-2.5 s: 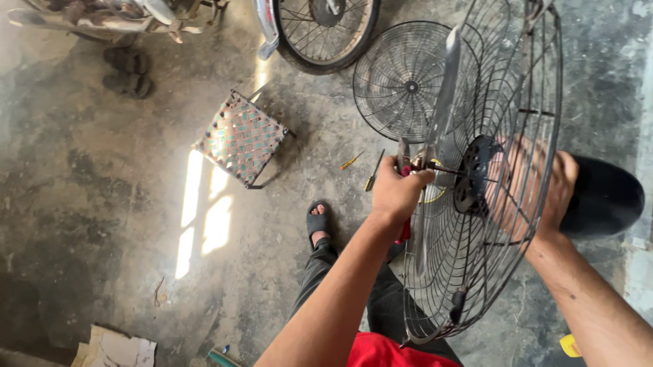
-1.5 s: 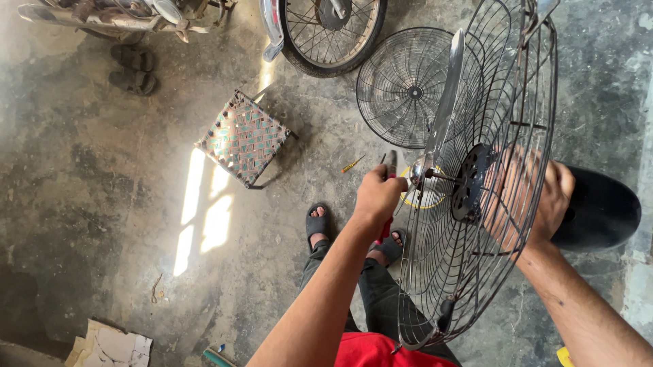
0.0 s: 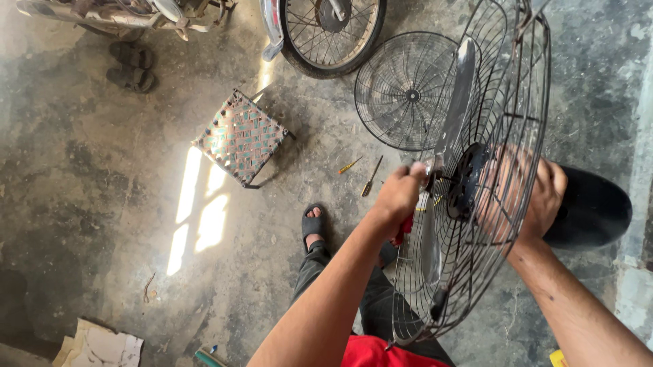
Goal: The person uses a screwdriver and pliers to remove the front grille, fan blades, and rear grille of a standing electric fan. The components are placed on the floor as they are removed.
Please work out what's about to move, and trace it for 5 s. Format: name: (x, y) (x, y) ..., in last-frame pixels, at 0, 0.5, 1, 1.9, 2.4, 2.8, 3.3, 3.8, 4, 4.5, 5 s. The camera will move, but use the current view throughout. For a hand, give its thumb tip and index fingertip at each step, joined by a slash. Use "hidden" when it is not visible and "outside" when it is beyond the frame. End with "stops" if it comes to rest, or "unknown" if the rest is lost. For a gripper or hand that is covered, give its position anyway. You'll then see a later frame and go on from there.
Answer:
red-handled pliers: (404, 219) (397, 202) (413, 206) (405, 190) (414, 190) (414, 186) (408, 185) (403, 186) stops
left hand: (417, 163)/(414, 170) (407, 162)/(398, 155) (419, 174)/(420, 173) (416, 160)/(409, 162) (439, 166)/(427, 178) (438, 163)/(427, 175) (436, 175)/(423, 179) (427, 168)/(410, 186) (423, 173)/(411, 183) (429, 177)/(418, 178) (419, 168)/(405, 186)
right hand: (491, 178)/(502, 160) (491, 174)/(500, 159) (494, 171)/(501, 155) (491, 166)/(500, 155) (491, 172)/(498, 155) (494, 167)/(501, 154) (491, 170)/(500, 155) (492, 166)/(498, 154) (483, 178)/(495, 153) (483, 172)/(494, 158) (492, 164)/(499, 154)

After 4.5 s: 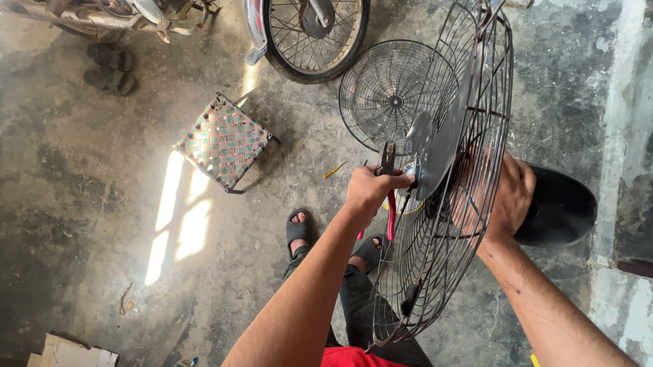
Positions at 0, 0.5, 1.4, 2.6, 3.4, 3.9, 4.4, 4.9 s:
red-handled pliers: (386, 187) (379, 187) (333, 175) (124, 5) (257, 143) (314, 148) (327, 135) (332, 120)
black standing fan with rear grille: (469, 187) (473, 185) (499, 186) (365, 161) stops
black three-blade fan propeller: (417, 175) (415, 174) (428, 154) (428, 154) hidden hidden hidden hidden
left hand: (411, 178)/(401, 179) (401, 169)/(388, 187) (363, 175)/(360, 192) (262, 71)/(279, 107) (296, 157)/(300, 162) (331, 158)/(335, 158) (345, 138)/(349, 138) (348, 118)/(354, 117)
right hand: (463, 172)/(473, 159) (471, 165)/(477, 155) (522, 133)/(511, 140) (277, 124)/(283, 109) (299, 172)/(297, 172) (334, 168)/(334, 169) (348, 147)/(348, 147) (353, 129)/(354, 130)

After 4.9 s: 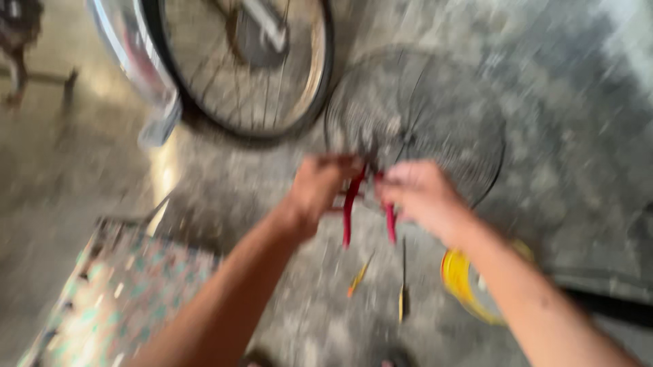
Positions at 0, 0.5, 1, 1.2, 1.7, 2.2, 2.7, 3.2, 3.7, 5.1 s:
red-handled pliers: (368, 186) (397, 181) (391, 245) (381, 263) (367, 281) (358, 286) (337, 287) stops
black and yellow screwdriver: (403, 280) (403, 280) (403, 280) (403, 280) (403, 280) (403, 280) (403, 280) (403, 280) (398, 296) (348, 349)
left hand: (361, 161)/(364, 157) (379, 171)/(380, 162) (377, 238)/(379, 228) (367, 259)/(369, 250) (355, 271)/(358, 262) (342, 271)/(350, 262) (357, 263)/(358, 263) (362, 266)/(364, 266) (357, 254)/(359, 256) (337, 245)/(341, 246)
right hand: (379, 187)/(375, 188) (398, 184)/(389, 187) (409, 234)/(403, 236) (419, 264)/(418, 264) (427, 282)/(428, 273) (418, 282)/(421, 274) (392, 268)/(391, 262) (372, 272)/(376, 260) (407, 293)/(411, 282) (374, 305)/(374, 287)

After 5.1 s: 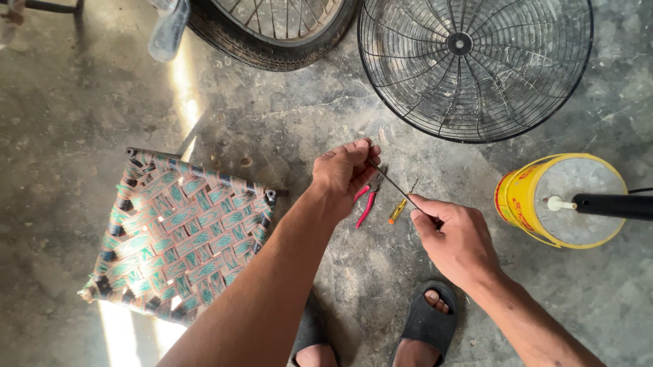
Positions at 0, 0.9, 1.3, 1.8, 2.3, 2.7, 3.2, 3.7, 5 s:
black and yellow screwdriver: (406, 196) (426, 206) (492, 206) hidden hidden hidden hidden hidden hidden
left hand: (365, 143)/(370, 144) (369, 124)/(378, 121) (413, 87)/(428, 92) unknown
right hand: (414, 214)/(413, 195) (437, 237)/(418, 213) (496, 249)/(471, 208) unknown

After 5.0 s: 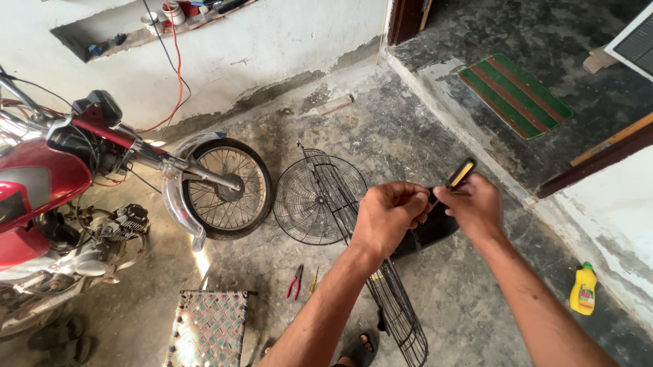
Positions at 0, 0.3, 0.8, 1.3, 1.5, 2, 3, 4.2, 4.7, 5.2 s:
black and yellow screwdriver: (449, 186) (432, 196) stops
left hand: (423, 196)/(427, 197) (421, 196)/(427, 197) (412, 192)/(416, 195) (353, 183)/(361, 193) (319, 185)/(326, 197) (256, 220)/(264, 229) (306, 217)/(315, 222) (333, 227)/(321, 208) (327, 217)/(323, 211) (329, 219)/(331, 219)
right hand: (438, 189)/(448, 181) (440, 202)/(451, 188) (419, 207)/(419, 184) (366, 193)/(367, 180) (333, 197)/(338, 185) (254, 250)/(267, 241) (328, 279)/(341, 273) (343, 270)/(348, 267) (345, 252)/(350, 249) (341, 252)/(345, 254)

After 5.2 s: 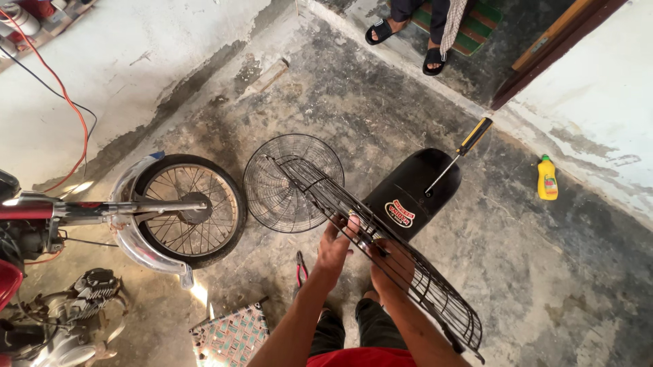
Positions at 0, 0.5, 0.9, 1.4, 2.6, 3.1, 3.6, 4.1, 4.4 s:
left hand: (354, 222)/(347, 216) (348, 221)/(347, 217) (343, 220)/(342, 214) (331, 221)/(346, 222) (358, 250)/(353, 230) (355, 245)/(353, 231) (356, 243)/(351, 230) (356, 244)/(349, 230) (358, 244)/(345, 227)

